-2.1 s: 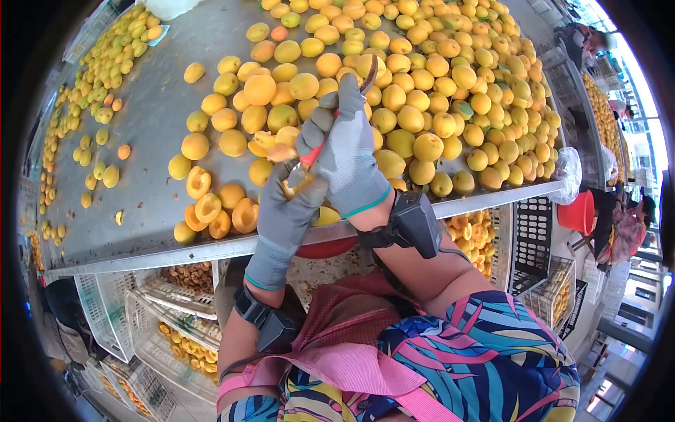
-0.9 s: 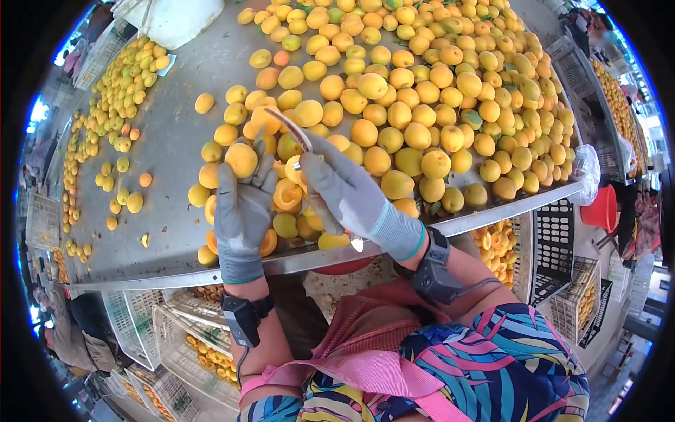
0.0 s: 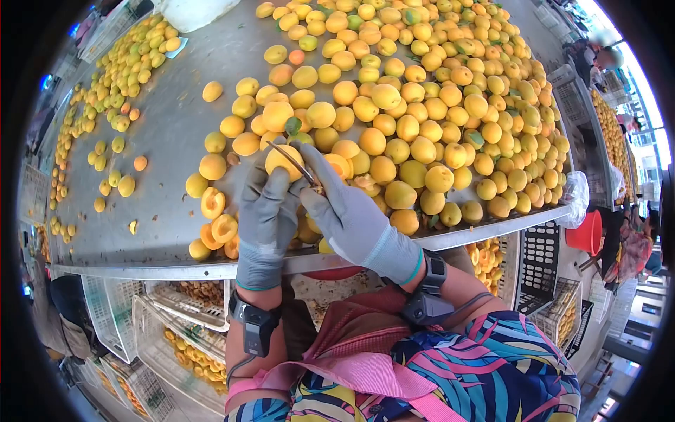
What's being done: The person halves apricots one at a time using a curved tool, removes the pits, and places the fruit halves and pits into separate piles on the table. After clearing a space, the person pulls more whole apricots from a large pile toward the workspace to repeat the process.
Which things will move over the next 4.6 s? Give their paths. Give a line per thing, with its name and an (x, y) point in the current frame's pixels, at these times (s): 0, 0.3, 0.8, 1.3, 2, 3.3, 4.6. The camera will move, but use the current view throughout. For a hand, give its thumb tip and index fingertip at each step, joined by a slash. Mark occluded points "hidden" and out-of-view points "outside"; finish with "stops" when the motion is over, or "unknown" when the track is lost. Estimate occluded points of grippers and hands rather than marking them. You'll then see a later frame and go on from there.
curved knife with red handle: (314, 184) (316, 181) (317, 188) (316, 191) (321, 199) (316, 198) (308, 210)
large yellow apricot: (284, 162) (292, 165) (287, 171) (282, 174) (286, 182) (286, 180) (282, 196)
left hand: (278, 171)/(281, 143) (294, 173)/(290, 145) (296, 182)/(287, 152) (291, 189)/(284, 159) (283, 192)/(280, 158) (291, 185)/(285, 164) (295, 197)/(287, 184)
right hand: (308, 198)/(316, 146) (308, 195)/(316, 150) (311, 200)/(311, 150) (305, 209)/(302, 154) (312, 215)/(307, 158) (304, 215)/(306, 160) (304, 223)/(299, 174)

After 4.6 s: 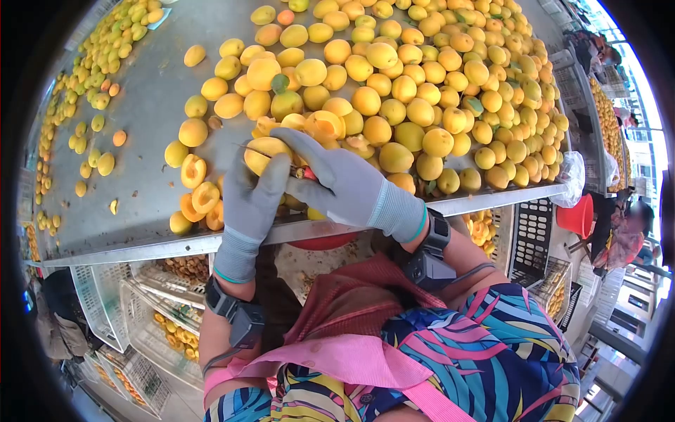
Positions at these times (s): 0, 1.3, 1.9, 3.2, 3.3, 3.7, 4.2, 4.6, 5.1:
curved knife with red handle: (296, 171) (311, 185) (319, 190) (312, 165) (313, 163) (308, 158) (328, 151) (374, 108) (411, 111)
large yellow apricot: (267, 156) (280, 170) (294, 186) (282, 151) (284, 149) (278, 146) (240, 137) (239, 143) (307, 171)
left hand: (281, 157)/(273, 143) (304, 170)/(295, 153) (307, 203)/(301, 180) (280, 162)/(270, 135) (278, 156)/(271, 136) (267, 155)/(272, 138) (252, 149)/(240, 114) (249, 157)/(238, 114) (344, 179)/(323, 136)
right hand: (291, 185)/(286, 131) (299, 198)/(279, 143) (308, 213)/(279, 169) (289, 183)/(285, 129) (290, 184)/(286, 132) (286, 181)/(279, 135) (303, 162)/(304, 113) (347, 100)/(352, 62) (388, 85)/(401, 52)

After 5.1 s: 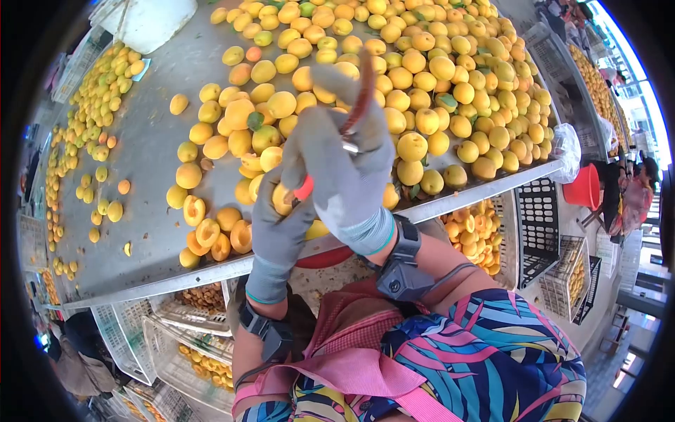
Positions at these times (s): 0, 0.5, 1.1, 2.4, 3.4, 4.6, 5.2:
curved knife with red handle: (346, 132) (383, 105) (344, 146) (322, 138) (357, 103) (341, 118) (301, 174)
large yellow apricot: (285, 198) (293, 202) (291, 205) (296, 219) (215, 197) (213, 178) hidden
left hand: (318, 200)/(294, 164) (322, 201)/(311, 181) (325, 203)/(309, 183) (275, 184)/(308, 196) (236, 184)/(225, 177) (301, 197)/(295, 160) (230, 198)/(232, 185)
right hand: (316, 115)/(328, 80) (325, 110)/(318, 108) (279, 160)/(297, 158) (264, 151)/(299, 180) (338, 82)/(328, 115) (329, 132)/(339, 134) (301, 188)/(294, 161)

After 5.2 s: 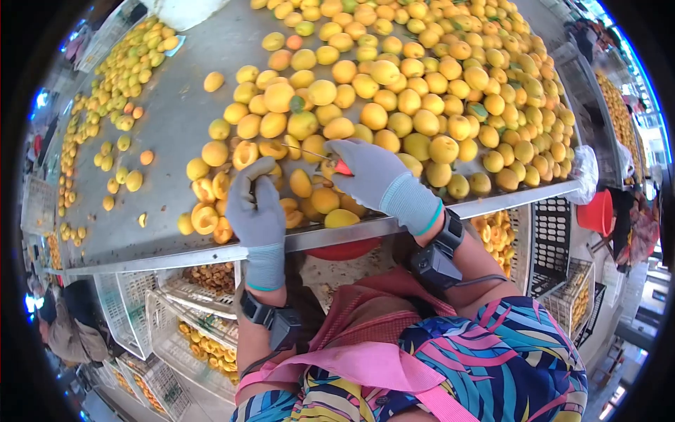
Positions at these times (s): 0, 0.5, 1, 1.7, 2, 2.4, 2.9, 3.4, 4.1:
curved knife with red handle: (335, 162) (341, 154) (354, 131) (329, 168) (330, 169) (333, 170) (334, 174) (330, 173) (327, 172)
yellow apricot: hidden hidden (311, 155) (303, 149) (307, 153) (303, 152) (304, 161) (299, 160) (297, 155)
left hand: (262, 177)/(267, 164) (278, 171)/(278, 154) (302, 155)/(314, 137) (272, 148)/(312, 128) (294, 154)/(317, 133) (300, 158)/(311, 134) (317, 168)/(307, 139) (311, 166)/(296, 139) (298, 161)/(293, 142)
right hand: (334, 176)/(330, 149) (335, 169)/(338, 147) (338, 140)/(330, 134) (319, 181)/(326, 125) (320, 183)/(331, 124) (323, 183)/(327, 122) (324, 187)/(319, 129) (321, 188)/(320, 137) (316, 184)/(316, 131)

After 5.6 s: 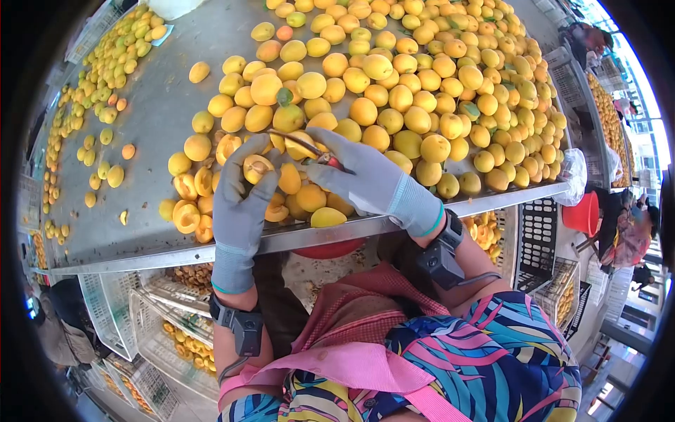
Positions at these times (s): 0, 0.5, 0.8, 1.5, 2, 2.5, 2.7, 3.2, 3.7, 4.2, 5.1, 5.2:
curved knife with red handle: (326, 158) (314, 148) (315, 148) (391, 123) (351, 121) (348, 98) (359, 94) (373, 106) (363, 128) (448, 100) (478, 110) (479, 107)
yellow apricot: (257, 169) (295, 183) (293, 179) (318, 186) (317, 196) (315, 197) (315, 200) (304, 179) hidden hidden hidden hidden
left hand: (275, 174)/(260, 142) (318, 195)/(293, 153) (315, 195)/(293, 151) (339, 191)/(332, 173) (346, 196)/(333, 173) (348, 206)/(345, 184) (347, 213)/(348, 187) (339, 193)/(322, 168) (295, 187)/(302, 170) (315, 205)/(322, 181) (395, 201)/(374, 189) (394, 200)/(371, 187)
right hand: (312, 170)/(314, 132) (296, 173)/(303, 138) (301, 174)/(298, 145) (347, 118)/(355, 79) (312, 120)/(299, 106) (332, 91)/(295, 114) (359, 77)/(310, 93) (382, 72)/(353, 84) (346, 147)/(351, 149) (436, 97)/(419, 103) (480, 90)/(462, 82) (478, 89)/(461, 82)

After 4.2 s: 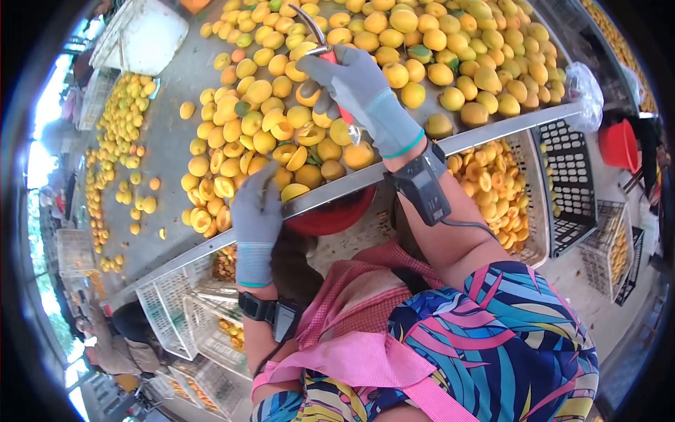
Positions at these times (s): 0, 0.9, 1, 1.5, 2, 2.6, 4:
curved knife with red handle: (328, 57) (365, 49) (364, 46) (336, 81) (272, 112) (257, 139) (247, 159)
small orange apricot: hidden hidden hidden (267, 147) (251, 138) (247, 151) (232, 157)
left hand: (269, 184)/(269, 164) (345, 164)/(328, 159) (345, 163)/(326, 158) (263, 152)/(265, 136) (247, 145)/(246, 121) (250, 164)/(251, 140) (234, 163)/(232, 142)
right hand: (305, 63)/(308, 73) (350, 31)/(337, 34) (348, 32)/(335, 35) (323, 45)/(314, 58) (257, 120)/(258, 114) (247, 156)/(241, 134) (242, 171)/(240, 137)

